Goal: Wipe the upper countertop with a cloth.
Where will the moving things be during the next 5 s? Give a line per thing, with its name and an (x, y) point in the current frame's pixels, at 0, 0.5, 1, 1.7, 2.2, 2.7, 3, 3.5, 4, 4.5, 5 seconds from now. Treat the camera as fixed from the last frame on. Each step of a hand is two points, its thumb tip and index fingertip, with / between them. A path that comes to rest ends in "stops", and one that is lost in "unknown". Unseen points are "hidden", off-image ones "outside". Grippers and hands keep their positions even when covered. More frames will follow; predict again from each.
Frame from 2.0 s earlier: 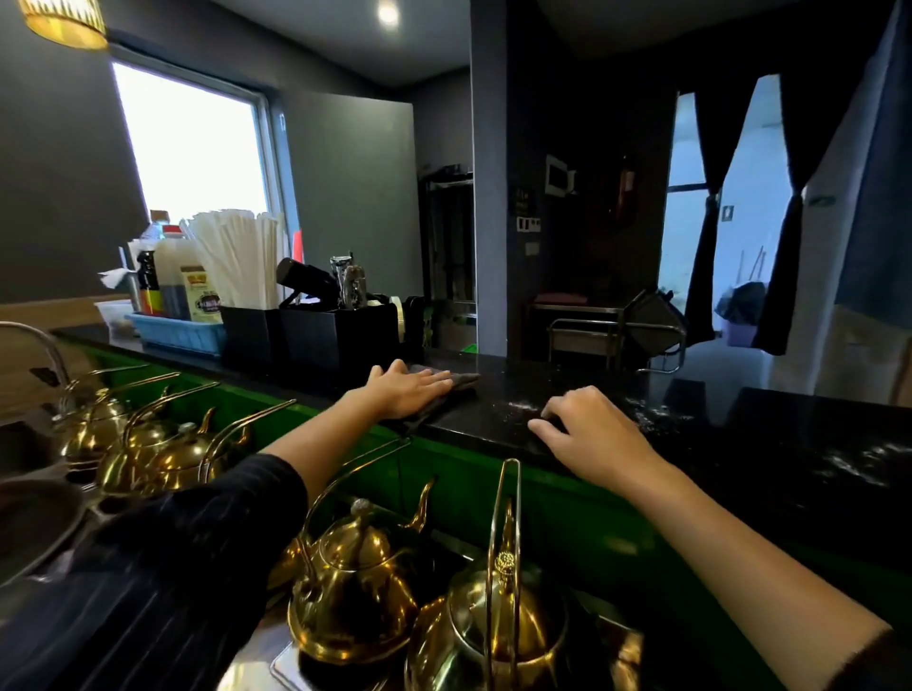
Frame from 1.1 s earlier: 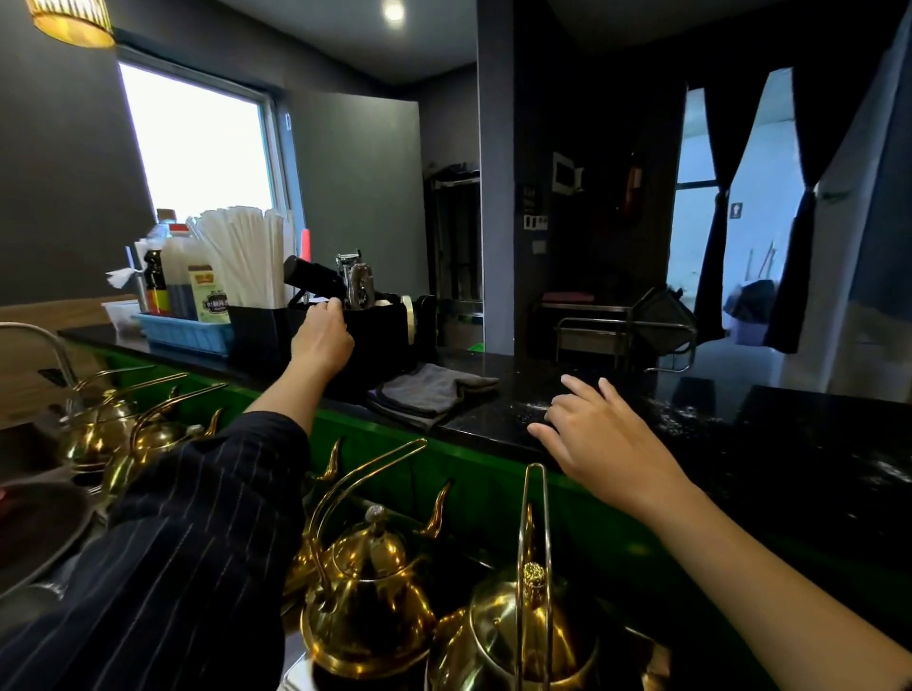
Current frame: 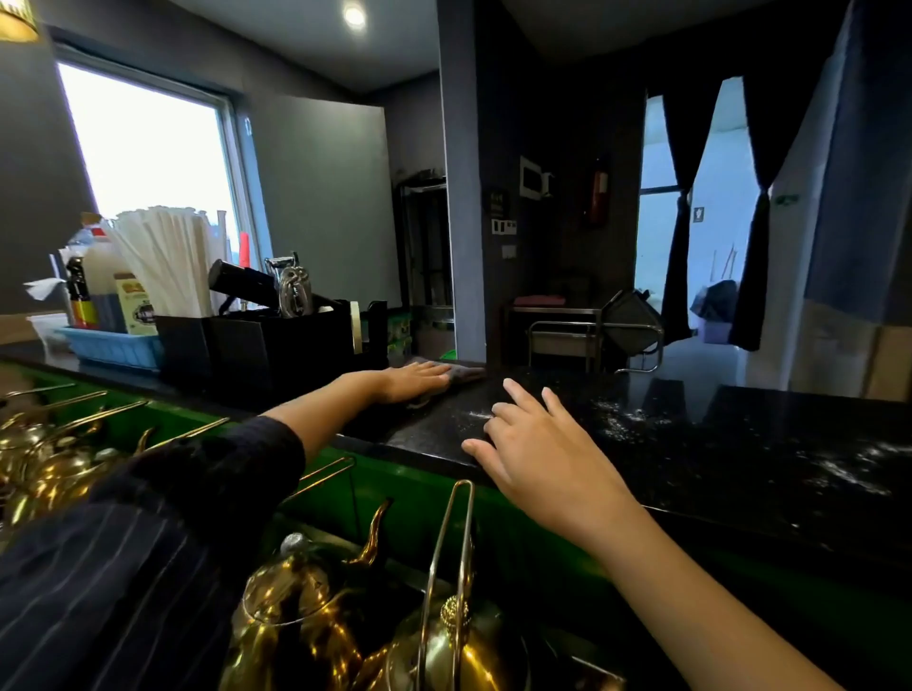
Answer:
gray cleaning cloth: (439, 379) (489, 376) (439, 387) (508, 422) (468, 405) (539, 404) (471, 378) (592, 387) (583, 377) (618, 387) (588, 405)
left hand: (449, 378)/(445, 367) (498, 379)/(502, 366) (463, 382)/(456, 373) (543, 414)/(517, 396) (494, 399)/(465, 385) (554, 401)/(525, 383) (491, 378)/(469, 369) (596, 388)/(586, 377) (606, 385)/(587, 369) (640, 387)/(622, 371) (596, 402)/(579, 399)
right hand: (465, 433)/(484, 428) (463, 433)/(485, 425) (551, 437)/(560, 432) (624, 465)/(643, 432) (663, 531)/(697, 424) (665, 540)/(691, 423) (663, 523)/(692, 414) (665, 527)/(696, 421) (660, 522)/(696, 417) (659, 516)/(701, 414) (775, 531)/(771, 417)

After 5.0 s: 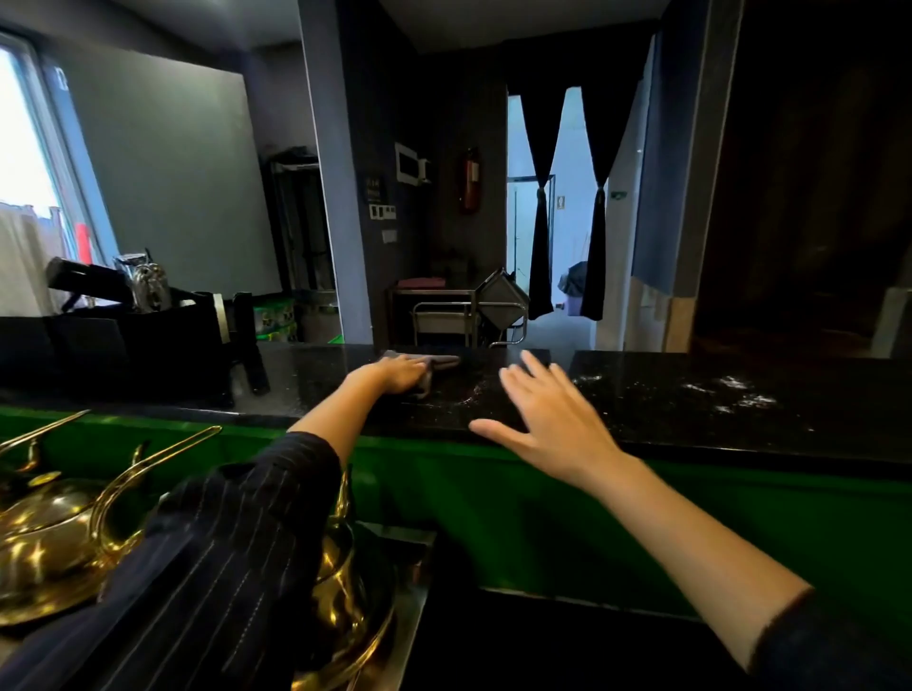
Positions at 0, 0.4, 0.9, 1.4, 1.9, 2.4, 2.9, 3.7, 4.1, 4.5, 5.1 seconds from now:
gray cleaning cloth: (413, 369) (440, 381) (483, 390) (549, 391) (575, 388) (436, 373) (554, 373) (615, 369) (581, 372) (664, 381) (647, 395)
left hand: (425, 367)/(418, 367) (462, 379)/(447, 365) (484, 384)/(468, 364) (567, 389)/(542, 369) (604, 391)/(580, 371) (452, 371)/(432, 367) (564, 375)/(558, 363) (621, 367)/(628, 357) (592, 361)/(601, 350) (676, 375)/(660, 370) (677, 393)/(640, 372)
right hand: (474, 423)/(502, 364) (543, 447)/(576, 372) (649, 454)/(672, 393) (686, 451)/(696, 396) (689, 443)/(696, 391) (717, 448)/(701, 384) (695, 440)/(690, 390) (755, 407)/(729, 367) (853, 414)/(840, 396) (852, 420)/(850, 396) (844, 415)/(844, 397)

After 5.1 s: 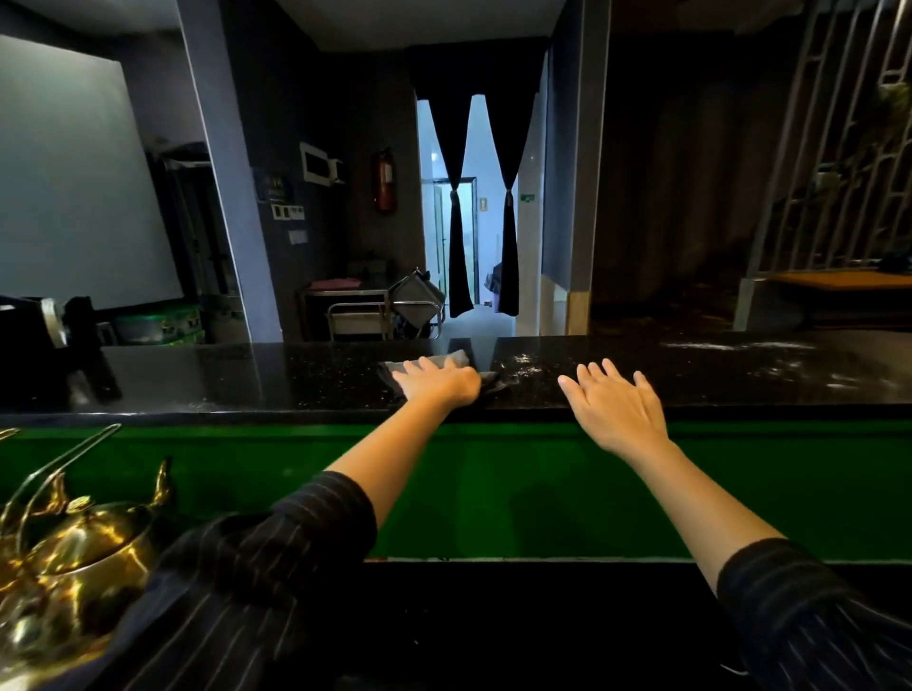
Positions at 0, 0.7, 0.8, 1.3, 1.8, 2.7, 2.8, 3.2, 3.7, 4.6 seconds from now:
gray cleaning cloth: (442, 373) (504, 373) (540, 370) (450, 354) (476, 357) (462, 357) (452, 364) (559, 372) (525, 378) (546, 345)
left hand: (458, 369)/(441, 354) (534, 367)/(509, 352) (570, 369)/(546, 352) (458, 350)/(447, 342) (479, 351)/(479, 341) (469, 352)/(473, 346) (457, 360)/(459, 351) (574, 374)/(566, 360) (525, 373)/(520, 361) (568, 338)/(550, 329)
right hand: (564, 377)/(582, 365) (619, 389)/(618, 361) (620, 389)/(620, 359) (624, 391)/(623, 358) (635, 396)/(620, 359) (680, 386)/(656, 347) (697, 391)/(671, 351) (677, 390)/(667, 354) (684, 390)/(674, 352) (739, 374)/(726, 351)

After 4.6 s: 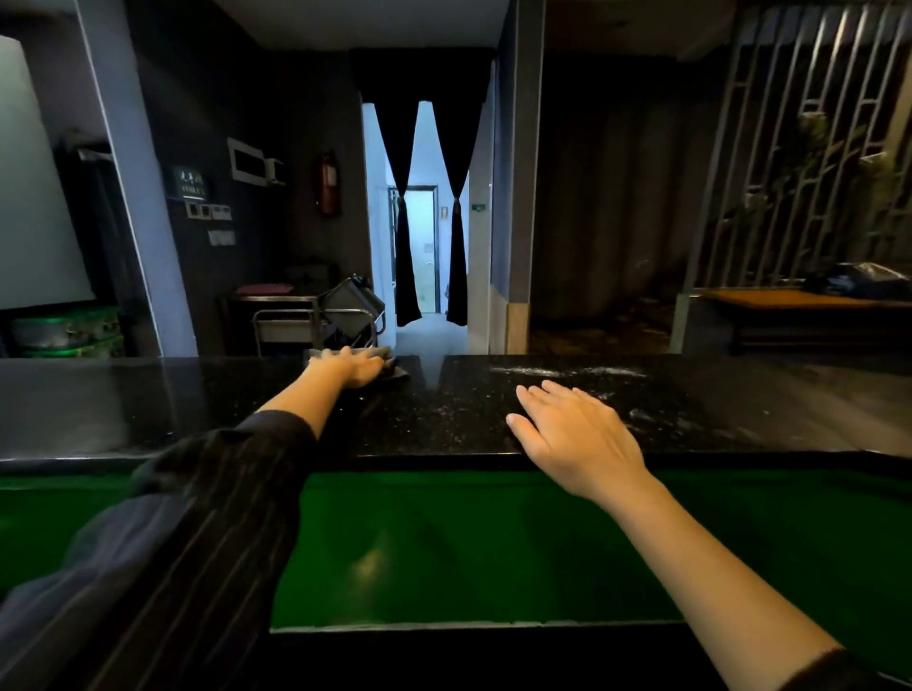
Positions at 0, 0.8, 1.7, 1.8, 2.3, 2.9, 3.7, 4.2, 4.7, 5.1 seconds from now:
gray cleaning cloth: (365, 366) (434, 404) (530, 409) (529, 412) (512, 402) (461, 378) (446, 366) (629, 371) (597, 395) (649, 396)
left hand: (383, 359)/(379, 347) (441, 397)/(457, 380) (559, 411)/(537, 384) (559, 414)/(546, 386) (544, 399)/(518, 374) (487, 375)/(458, 358) (451, 366)/(445, 347) (639, 376)/(636, 369) (613, 391)/(599, 379) (706, 411)/(659, 388)
right hand: (513, 410)/(520, 381) (513, 411)/(525, 384) (629, 417)/(641, 384) (630, 417)/(643, 386) (662, 416)/(659, 381) (679, 402)/(677, 368) (685, 400)/(685, 367) (686, 399)/(684, 368) (696, 399)/(693, 360) (791, 394)/(792, 364)

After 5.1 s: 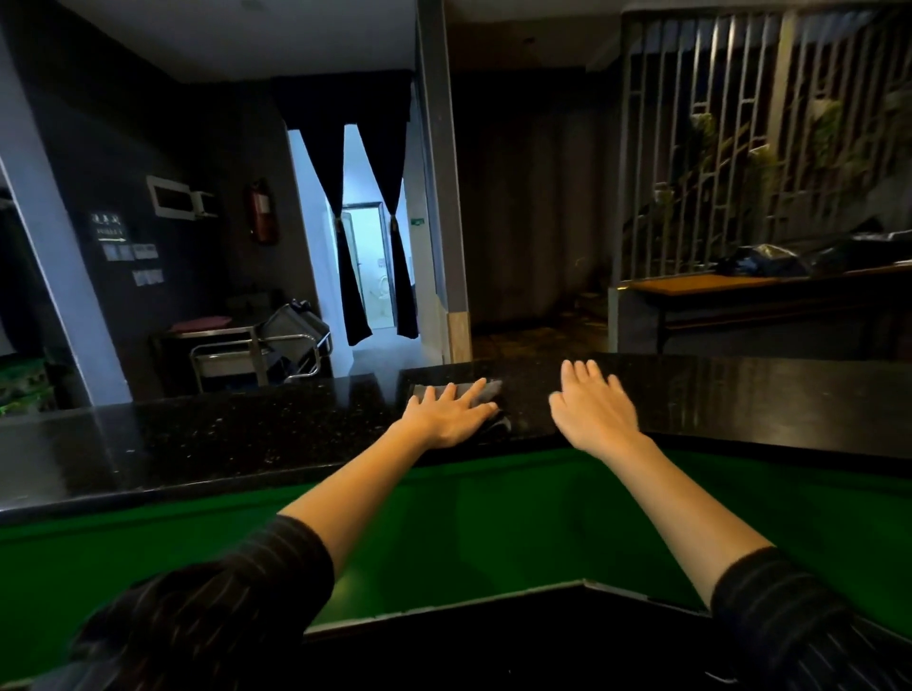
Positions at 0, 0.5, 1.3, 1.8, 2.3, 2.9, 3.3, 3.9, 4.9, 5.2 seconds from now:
gray cleaning cloth: (462, 400) (510, 379) (513, 388) (508, 390) (499, 403) (515, 385) (509, 391) (478, 400) (536, 396) (564, 398)
left hand: (492, 409)/(483, 391) (530, 387)/(526, 373) (537, 392)/(528, 379) (420, 404)/(409, 393) (420, 405)/(421, 382) (421, 406)/(427, 389) (420, 406)/(426, 389) (416, 411)/(422, 392) (419, 404)/(426, 390) (420, 405)/(426, 389)
right hand: (558, 386)/(571, 360) (561, 396)/(573, 375) (563, 392)/(579, 368) (444, 417)/(464, 384) (446, 415)/(471, 395) (464, 395)/(492, 377) (457, 402)/(493, 377) (446, 404)/(469, 390) (498, 394)/(529, 389) (528, 395)/(564, 401)

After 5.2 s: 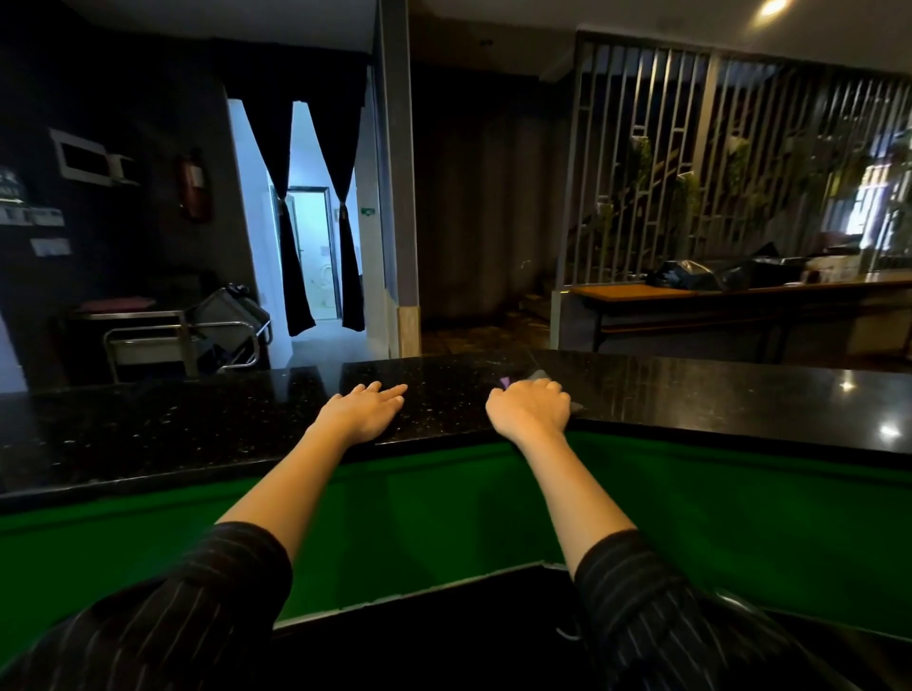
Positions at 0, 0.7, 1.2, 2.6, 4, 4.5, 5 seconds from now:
gray cleaning cloth: (536, 390) (504, 356) (475, 359) (345, 413) (423, 392) (375, 408) (482, 413)
left hand: (397, 395)/(401, 380) (400, 405)/(403, 383) (400, 400)/(404, 381) (286, 426)/(297, 416) (294, 419)/(303, 399) (343, 432)/(346, 400) (432, 385)/(426, 381)
right hand: (503, 387)/(534, 394) (471, 357)/(498, 354) (446, 362)/(462, 350) (300, 420)/(324, 403) (381, 399)/(412, 385) (360, 378)/(358, 401) (496, 361)/(507, 368)

